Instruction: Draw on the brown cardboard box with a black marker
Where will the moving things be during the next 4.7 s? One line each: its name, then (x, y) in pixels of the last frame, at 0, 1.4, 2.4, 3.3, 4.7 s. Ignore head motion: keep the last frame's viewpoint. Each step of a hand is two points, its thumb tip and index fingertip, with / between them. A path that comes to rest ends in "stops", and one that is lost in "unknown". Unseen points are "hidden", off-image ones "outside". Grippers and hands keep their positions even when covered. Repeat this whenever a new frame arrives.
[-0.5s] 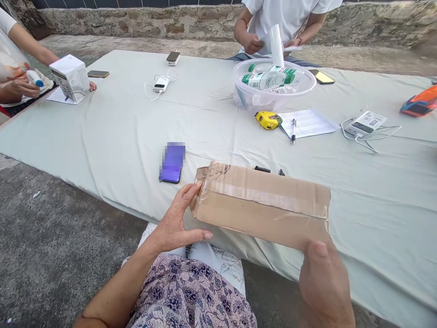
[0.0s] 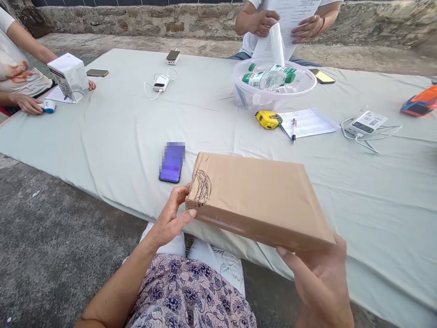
brown cardboard box: (258, 200) (256, 198) (258, 201) (257, 193) (259, 187)
left hand: (195, 208)/(194, 191) (196, 203)/(194, 189) (197, 215)/(197, 181) (198, 208)/(199, 182) (204, 229)/(197, 182)
right hand: (275, 241)/(303, 221) (346, 241)/(299, 214) (298, 235)/(300, 210) (315, 236)/(302, 221) (276, 222)/(279, 218)

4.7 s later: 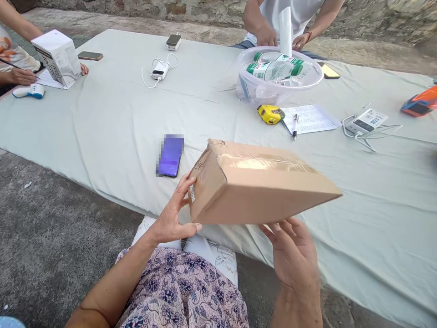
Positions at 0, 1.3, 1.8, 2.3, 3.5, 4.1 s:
brown cardboard box: (258, 184) (264, 220) (255, 222) (240, 209) (229, 184) (228, 178)
left hand: (201, 226)/(195, 178) (200, 212)/(194, 191) (205, 250)/(199, 191) (205, 244)/(194, 179) (220, 223)/(193, 176) (219, 216)/(192, 170)
right hand: (273, 219)/(276, 214) (352, 235)/(301, 217) (361, 198)/(314, 200) (310, 173)/(298, 170) (237, 221)/(277, 193) (231, 222)/(269, 190)

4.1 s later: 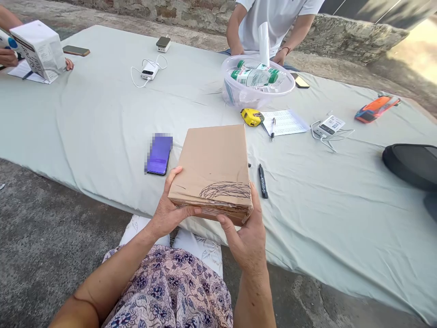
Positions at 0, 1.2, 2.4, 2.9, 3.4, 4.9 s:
brown cardboard box: (213, 173) (216, 174) (220, 163) (214, 167) (223, 178) (224, 166)
black marker: (263, 181) (386, 262) (287, 270) (312, 261) (287, 256) (270, 179)
left hand: (204, 208)/(180, 167) (205, 193)/(186, 160) (210, 204)/(191, 163) (206, 202)/(183, 160) (210, 205)/(191, 164) (201, 189)/(191, 167)
right hand: (216, 214)/(248, 183) (330, 225)/(391, 209) (248, 235)/(252, 224) (279, 230)/(281, 225) (260, 245)/(268, 238) (231, 192)/(249, 170)

